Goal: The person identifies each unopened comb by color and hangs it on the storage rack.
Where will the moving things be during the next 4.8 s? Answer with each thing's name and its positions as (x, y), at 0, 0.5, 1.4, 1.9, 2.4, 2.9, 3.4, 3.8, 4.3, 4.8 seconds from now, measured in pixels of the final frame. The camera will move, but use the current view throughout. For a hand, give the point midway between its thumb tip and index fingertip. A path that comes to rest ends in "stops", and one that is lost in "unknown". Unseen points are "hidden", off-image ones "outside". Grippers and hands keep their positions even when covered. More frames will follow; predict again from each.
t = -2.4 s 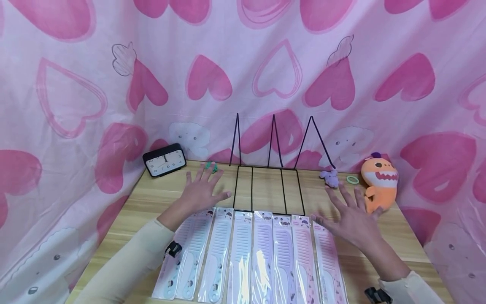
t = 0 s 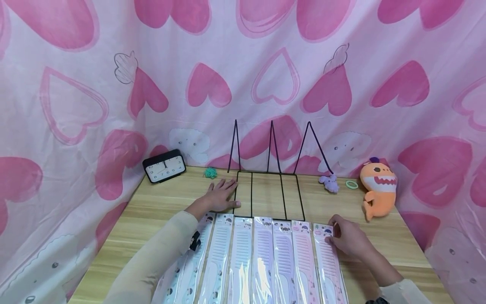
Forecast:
packaged pink comb: (330, 269) (331, 267) (333, 246) (329, 223) (326, 211) (321, 205) (316, 190) (310, 181) (306, 174) (306, 168)
right hand: (331, 236) (333, 232) (340, 207) (341, 189) (343, 178) (337, 172) (333, 159) (331, 151) (328, 144) (327, 140)

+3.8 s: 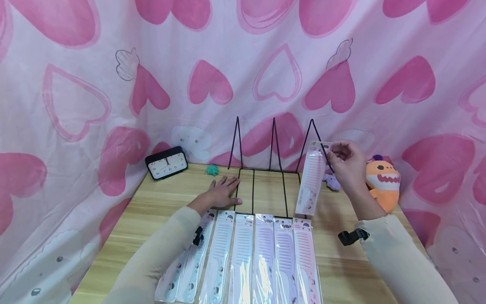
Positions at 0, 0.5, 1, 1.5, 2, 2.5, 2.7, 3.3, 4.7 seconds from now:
packaged pink comb: (311, 179) (307, 172) (308, 166) (308, 161) (304, 157) stops
packaged pink comb: (306, 264) (306, 264) (306, 264) (306, 264) (306, 264) (306, 264) (306, 264) (306, 265) (313, 253)
right hand: (333, 149) (331, 142) (330, 138) (329, 138) (323, 163) (318, 211) (314, 222) (310, 227) (319, 211)

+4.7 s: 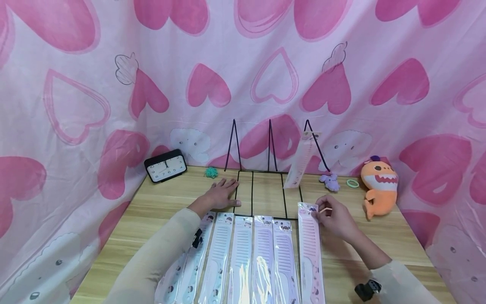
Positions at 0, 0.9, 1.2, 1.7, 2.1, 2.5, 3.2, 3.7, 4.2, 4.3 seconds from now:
packaged pink comb: (311, 253) (319, 230) (318, 219) (319, 210) (319, 207) (317, 202) (312, 187) (308, 182) (304, 173) (303, 172)
right hand: (317, 212) (330, 191) (336, 186) (339, 179) (340, 176) (337, 170) (331, 156) (328, 150) (325, 146) (325, 146)

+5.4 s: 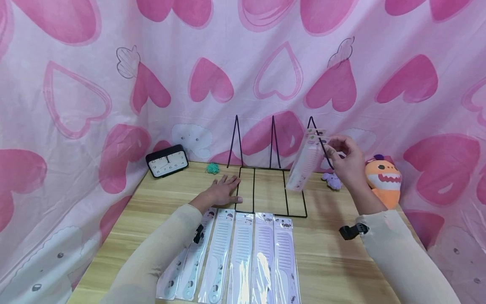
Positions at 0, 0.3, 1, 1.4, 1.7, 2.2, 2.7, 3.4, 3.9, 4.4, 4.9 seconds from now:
packaged purple comb: (286, 263) (286, 263) (286, 263) (286, 263) (286, 263) (286, 263) (285, 263) (286, 263) (287, 260) (288, 254) (290, 245)
right hand: (330, 143) (334, 149) (322, 186) (306, 205) (295, 218) (289, 226) (288, 227) (290, 228) (292, 223) (294, 215) (297, 205)

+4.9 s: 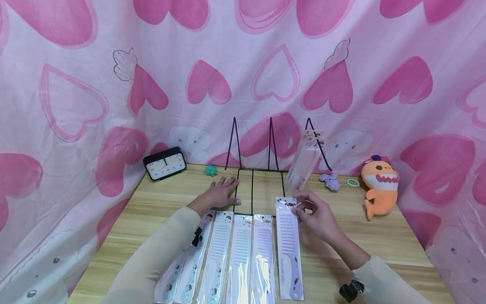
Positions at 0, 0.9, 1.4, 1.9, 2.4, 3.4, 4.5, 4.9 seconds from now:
packaged purple comb: (289, 247) (283, 219) (276, 208) (274, 201) (270, 186) (269, 166) (263, 156) (265, 159)
right hand: (295, 206) (295, 184) (290, 177) (287, 170) (283, 158) (281, 139) (281, 139) (281, 160)

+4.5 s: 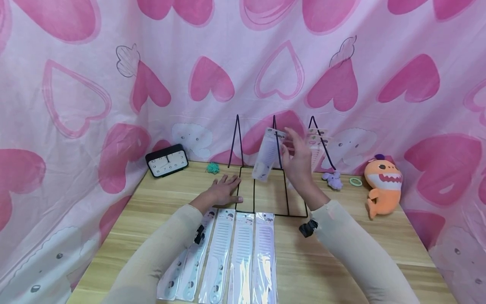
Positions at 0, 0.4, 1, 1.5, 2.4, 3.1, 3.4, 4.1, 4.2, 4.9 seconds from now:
packaged purple comb: (264, 259) (264, 259) (264, 259) (264, 259) (266, 256) (267, 245) (270, 231) (276, 206) (276, 204) (272, 189)
right hand: (285, 137) (284, 159) (271, 205) (269, 219) (269, 215) (276, 202) (281, 194) (290, 174) (290, 172) (285, 157)

